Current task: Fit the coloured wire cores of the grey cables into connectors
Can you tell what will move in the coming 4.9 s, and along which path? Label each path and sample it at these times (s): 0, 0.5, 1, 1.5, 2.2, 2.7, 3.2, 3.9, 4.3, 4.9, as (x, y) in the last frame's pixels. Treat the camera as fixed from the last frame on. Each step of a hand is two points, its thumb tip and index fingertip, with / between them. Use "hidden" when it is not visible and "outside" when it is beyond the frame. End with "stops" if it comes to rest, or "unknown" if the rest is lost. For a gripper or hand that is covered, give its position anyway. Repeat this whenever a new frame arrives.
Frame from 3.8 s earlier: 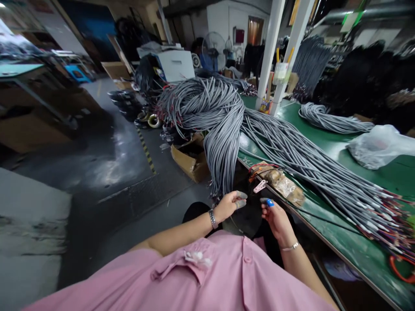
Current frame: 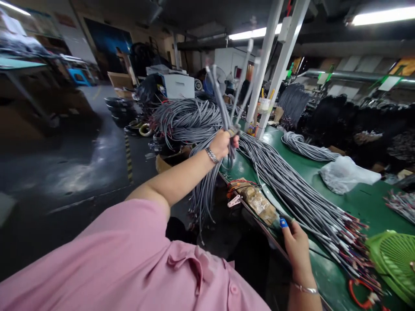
bunch of grey cables with coloured wire ends: (228, 130) (148, 171) (145, 193) (137, 192) (123, 194) (86, 221) (205, 221) (196, 212) (205, 223) (189, 204)
left hand: (241, 128)/(238, 134) (155, 159)/(158, 169) (154, 184)/(153, 184) (143, 184)/(142, 183) (117, 189)/(125, 187) (94, 207)/(108, 205) (211, 241)/(206, 242) (205, 221)/(207, 211) (204, 241)/(210, 234) (198, 209)/(200, 212)

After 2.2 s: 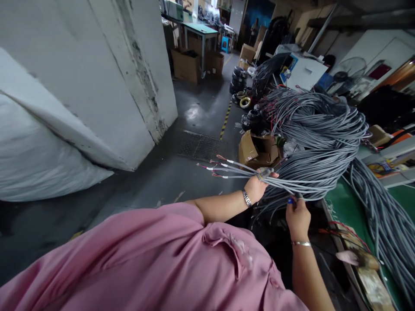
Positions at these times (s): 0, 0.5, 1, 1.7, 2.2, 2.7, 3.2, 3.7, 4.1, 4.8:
bunch of grey cables with coloured wire ends: (267, 178) (292, 215) (321, 260) (305, 236) (311, 256) (304, 223) (312, 242) (314, 246) (316, 241) (315, 241)
left hand: (267, 171)/(271, 173) (301, 208)/(305, 210) (332, 298)/(315, 284) (310, 253)/(312, 243) (307, 276)/(309, 269) (313, 238)/(310, 240) (328, 269)/(320, 259) (322, 271)/(310, 261) (325, 260)/(315, 258) (324, 263)/(314, 258)
right hand: (291, 202)/(293, 199) (300, 226)/(301, 219) (322, 280)/(318, 267) (307, 241)/(310, 243) (316, 268)/(314, 263) (311, 264)/(313, 264) (312, 265)/(312, 257) (325, 260)/(319, 259) (332, 264)/(324, 264) (331, 264)/(323, 258)

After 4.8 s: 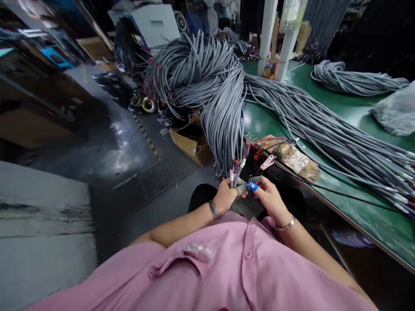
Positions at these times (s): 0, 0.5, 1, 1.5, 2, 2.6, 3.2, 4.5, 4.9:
bunch of grey cables with coloured wire ends: (236, 177) (238, 184) (238, 181) (232, 178) (233, 176) (235, 180) (234, 179) (247, 168) (245, 169)
left hand: (250, 186)/(246, 188) (251, 193)/(245, 194) (250, 192)/(245, 193) (246, 184)/(242, 186) (247, 184)/(243, 187) (249, 188)/(243, 191) (248, 186)/(243, 189) (262, 176)/(256, 180) (262, 179)/(255, 181)
right hand: (250, 184)/(250, 182) (268, 175)/(268, 179) (250, 186)/(251, 186) (250, 188)/(252, 190) (250, 184)/(250, 186) (264, 177)/(264, 180) (253, 182)/(255, 186) (276, 158)/(268, 163) (283, 160)/(268, 164)

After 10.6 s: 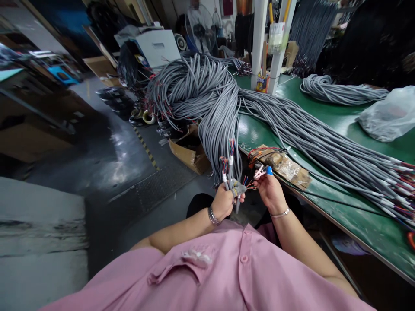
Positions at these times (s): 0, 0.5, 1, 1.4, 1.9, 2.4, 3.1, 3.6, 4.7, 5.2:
bunch of grey cables with coloured wire ends: (231, 181) (236, 176) (232, 181) (235, 186) (235, 188) (232, 186) (233, 186) (233, 187) (230, 180) (238, 176)
left hand: (246, 187)/(240, 190) (250, 181)/(247, 185) (246, 187)/(242, 191) (248, 194)/(243, 196) (247, 195)/(243, 198) (245, 193)/(241, 195) (247, 194)/(244, 197) (247, 194)/(244, 198) (244, 186)/(243, 190) (254, 183)/(251, 187)
right hand: (268, 169)/(260, 171) (267, 166)/(261, 171) (257, 182)/(251, 181) (247, 190)/(249, 192) (259, 182)/(261, 187) (252, 190)/(248, 191) (254, 190)/(251, 187) (246, 189)/(246, 190) (268, 176)/(257, 181) (268, 167)/(261, 174)

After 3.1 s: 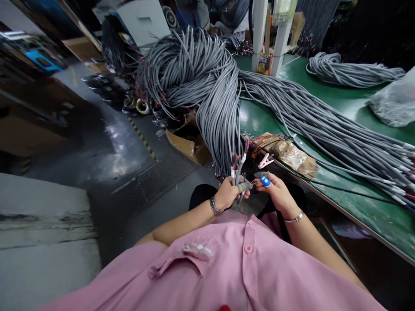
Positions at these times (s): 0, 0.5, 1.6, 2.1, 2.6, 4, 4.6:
bunch of grey cables with coloured wire ends: (237, 176) (237, 177) (233, 170) (243, 165) (238, 169) (237, 171) (246, 180)
left hand: (252, 184)/(249, 188) (252, 185)/(249, 189) (249, 177)/(248, 180) (259, 173)/(256, 177) (254, 177)/(251, 180) (254, 174)/(252, 179) (260, 191)/(254, 195)
right hand: (260, 180)/(256, 178) (251, 179)/(250, 181) (274, 166)/(262, 170) (275, 155)/(267, 163) (279, 163)/(266, 169) (273, 163)/(260, 170) (254, 180)/(254, 184)

